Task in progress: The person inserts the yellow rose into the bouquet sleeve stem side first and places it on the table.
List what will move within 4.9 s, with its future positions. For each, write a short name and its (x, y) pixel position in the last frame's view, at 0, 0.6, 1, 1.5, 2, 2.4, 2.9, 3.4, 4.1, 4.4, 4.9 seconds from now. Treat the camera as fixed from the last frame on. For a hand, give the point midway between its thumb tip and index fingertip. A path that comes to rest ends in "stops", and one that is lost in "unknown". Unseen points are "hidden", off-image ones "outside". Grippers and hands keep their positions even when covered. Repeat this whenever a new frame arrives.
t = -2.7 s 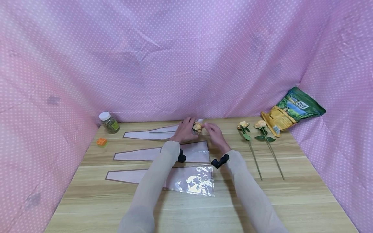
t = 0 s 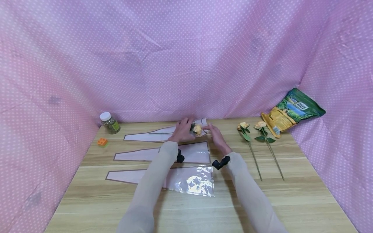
yellow rose: (189, 130) (188, 130) (187, 130) (184, 130) (183, 131) (183, 131) (184, 132) (183, 133) (185, 133) (184, 133) (182, 131)
left hand: (194, 128) (195, 128) (195, 128) (193, 128) (193, 129) (192, 130) (191, 132) (191, 133) (190, 132) (189, 132) (183, 131)
right hand: (206, 126) (204, 126) (203, 127) (202, 130) (201, 131) (202, 132) (203, 132) (201, 125) (208, 125) (210, 133) (209, 140)

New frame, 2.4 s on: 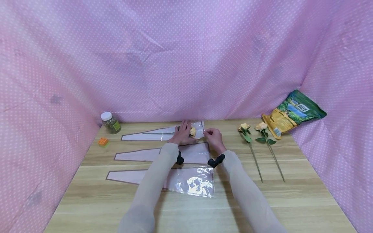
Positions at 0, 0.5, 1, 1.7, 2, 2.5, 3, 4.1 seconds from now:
left hand: (193, 131) (192, 133) (192, 133) (191, 133) (190, 133) (184, 132) (183, 131) (180, 153)
right hand: (203, 133) (204, 133) (202, 126) (209, 126) (211, 134) (210, 141) (212, 145) (210, 157)

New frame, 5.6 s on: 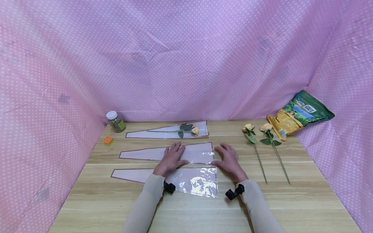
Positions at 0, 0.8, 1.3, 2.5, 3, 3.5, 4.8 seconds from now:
right hand: (213, 156) (210, 151) (209, 145) (205, 143) (203, 144) (204, 145) (199, 145)

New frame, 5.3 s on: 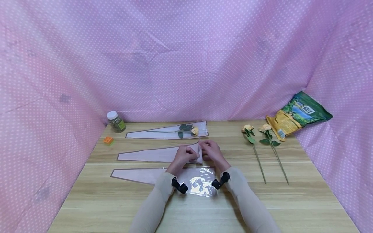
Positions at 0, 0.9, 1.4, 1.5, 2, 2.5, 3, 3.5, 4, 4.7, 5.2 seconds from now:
right hand: (199, 144) (203, 145) (203, 145) (203, 145) (201, 145) (216, 143) (233, 141) (249, 140) (258, 145) (256, 153) (256, 155)

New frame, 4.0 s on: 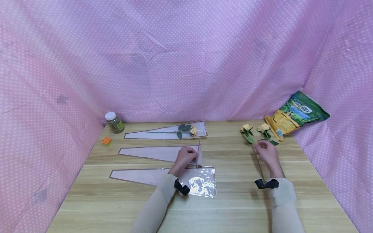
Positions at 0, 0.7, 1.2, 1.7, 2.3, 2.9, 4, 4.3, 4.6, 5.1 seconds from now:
yellow rose: (253, 147) (253, 147) (253, 147) (253, 148) (253, 143) (255, 138) (258, 134) (254, 134) (248, 133) (237, 131)
right hand: (257, 145) (254, 152) (255, 155) (255, 155) (252, 148) (253, 141) (258, 135) (254, 134) (246, 132) (233, 132)

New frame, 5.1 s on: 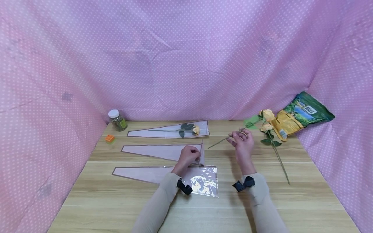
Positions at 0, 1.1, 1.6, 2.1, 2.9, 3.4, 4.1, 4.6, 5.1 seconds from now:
yellow rose: (240, 130) (230, 134) (230, 138) (225, 139) (218, 142) (218, 142) (217, 142) (214, 143) (210, 144)
left hand: (199, 156) (202, 154) (202, 154) (203, 153) (204, 152) stops
right hand: (236, 131) (227, 135) (226, 139) (224, 139) (217, 142) (217, 141) (225, 139) (223, 141) (218, 142)

